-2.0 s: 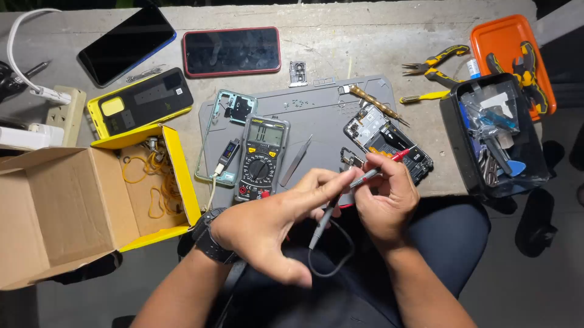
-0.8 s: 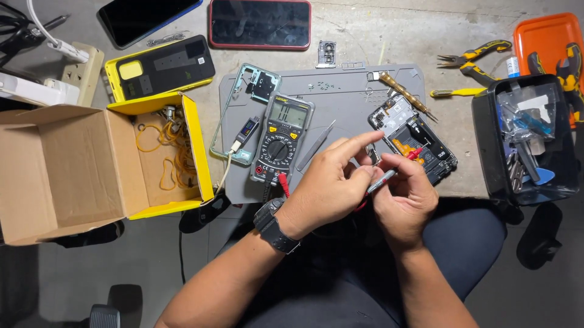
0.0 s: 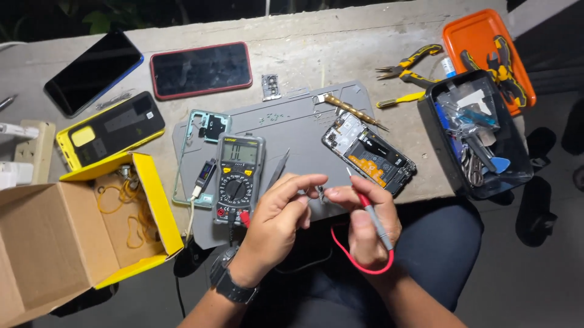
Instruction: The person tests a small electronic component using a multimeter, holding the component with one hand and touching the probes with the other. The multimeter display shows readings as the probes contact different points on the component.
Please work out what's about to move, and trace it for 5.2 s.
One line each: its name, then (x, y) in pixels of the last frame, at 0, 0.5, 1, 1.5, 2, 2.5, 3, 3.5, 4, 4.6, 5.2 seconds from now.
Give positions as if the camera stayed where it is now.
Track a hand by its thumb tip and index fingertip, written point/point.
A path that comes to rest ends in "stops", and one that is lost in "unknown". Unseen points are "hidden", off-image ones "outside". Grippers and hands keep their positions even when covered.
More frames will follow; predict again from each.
small phone circuit board: (320, 192) (322, 187) (325, 187) (329, 192) (327, 190) (325, 195) (318, 199) (316, 199) (315, 200) stops
red and gray multimeter probe: (373, 215) (373, 222) (373, 226) (379, 219) (377, 220) (374, 223) (371, 227) (370, 228) (367, 229) (363, 233) (363, 234)
left hand: (302, 199)/(324, 177) (299, 196)/(318, 174) (310, 197)/(325, 170) (322, 211)/(331, 172) (322, 210)/(328, 168) (318, 215)/(326, 174) (312, 223)/(324, 184) (307, 225)/(319, 185) (309, 222)/(320, 184) (308, 221)/(318, 186) (305, 223)/(315, 188)
right hand: (362, 211)/(356, 181) (352, 212)/(343, 195) (347, 211)/(348, 202) (356, 213)/(356, 201) (359, 213)/(358, 200) (356, 216)/(356, 201) (352, 219)/(353, 205) (351, 220)/(352, 207) (348, 222)/(349, 209) (340, 226)/(342, 215) (339, 225)/(341, 214)

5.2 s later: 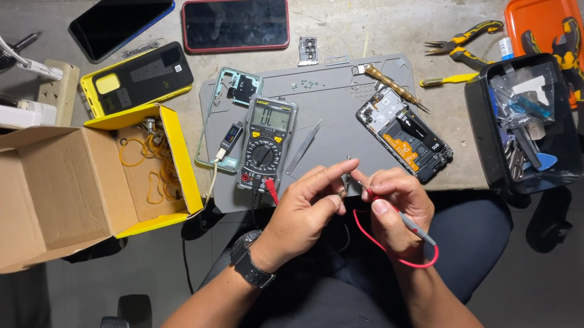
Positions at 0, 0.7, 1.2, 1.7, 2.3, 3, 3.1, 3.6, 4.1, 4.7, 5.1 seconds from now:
right hand: (375, 205)/(377, 194) (375, 204)/(377, 193) (375, 205)/(377, 194) (367, 201)/(367, 193) (371, 198)/(369, 191) (371, 195)/(368, 189) (370, 194)/(367, 190) stops

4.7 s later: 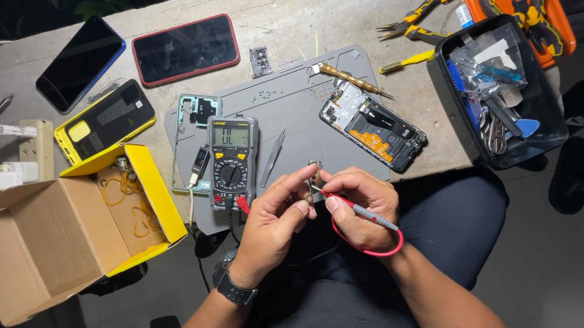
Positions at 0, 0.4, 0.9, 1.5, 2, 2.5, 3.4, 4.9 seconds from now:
left hand: (306, 205)/(314, 168) (306, 205)/(314, 168) (307, 204)/(314, 167) (307, 205)/(314, 168) (306, 203)/(314, 168) (307, 203)/(314, 168) (307, 204)/(315, 168) (296, 211)/(321, 181)
right hand: (329, 196)/(326, 192) (329, 195)/(325, 190) (330, 194)/(326, 189) (329, 193)/(325, 189) (328, 192)/(325, 189) (329, 195)/(325, 190) (327, 191)/(324, 188) (351, 196)/(348, 184)

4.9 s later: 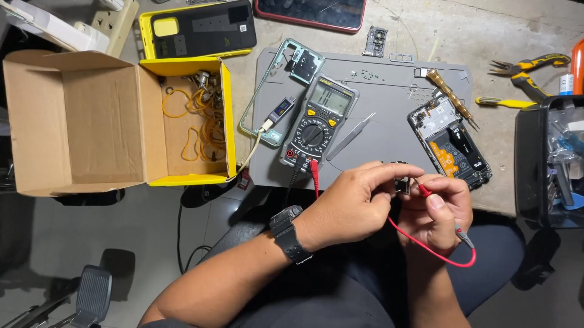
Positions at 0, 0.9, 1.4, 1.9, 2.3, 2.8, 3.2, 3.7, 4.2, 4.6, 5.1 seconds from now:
small phone circuit board: (401, 183) (389, 180) (403, 174) (390, 179) (389, 183) (386, 182) (388, 183) (390, 185) (396, 183) stops
red and gray multimeter probe: (446, 214) (432, 221) (444, 219) (437, 220) (437, 221) (436, 221) stops
black and gray multimeter probe: hidden (373, 194) (385, 189) (372, 195) (371, 197) (368, 195) (368, 195) (369, 193) hidden hidden hidden
left hand: (380, 195)/(421, 176) (376, 196)/(399, 165) (391, 190)/(411, 161) (381, 195)/(399, 167) (378, 197)/(400, 168) (373, 195)/(399, 169) (379, 195)/(403, 168) (381, 195)/(402, 169) (384, 197)/(404, 176) stops
right hand: (432, 201)/(431, 189) (415, 203)/(417, 190) (429, 202)/(432, 188) (422, 201)/(423, 189) (422, 202)/(423, 190) (422, 202)/(422, 188) (420, 203)/(421, 190) (410, 203)/(411, 195) stops

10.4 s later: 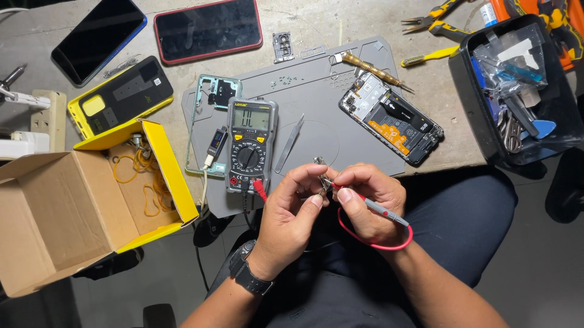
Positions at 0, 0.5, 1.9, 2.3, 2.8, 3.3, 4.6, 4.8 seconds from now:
red and gray multimeter probe: (370, 203) (377, 204) (350, 211) (353, 208) (354, 211) (356, 210) (347, 213) (352, 213)
left hand: (319, 198)/(325, 172) (320, 195)/(324, 166) (313, 193)/(310, 173) (311, 190)/(309, 170) (310, 191)/(309, 172) (310, 190)/(308, 172) (313, 189)/(311, 170) (318, 189)/(315, 170)
right hand: (342, 189)/(338, 185) (352, 186)/(346, 178) (325, 188)/(326, 184) (329, 188)/(329, 182) (330, 192)/(332, 184) (332, 188)/(332, 184) (323, 199)/(324, 188) (326, 197)/(327, 184)

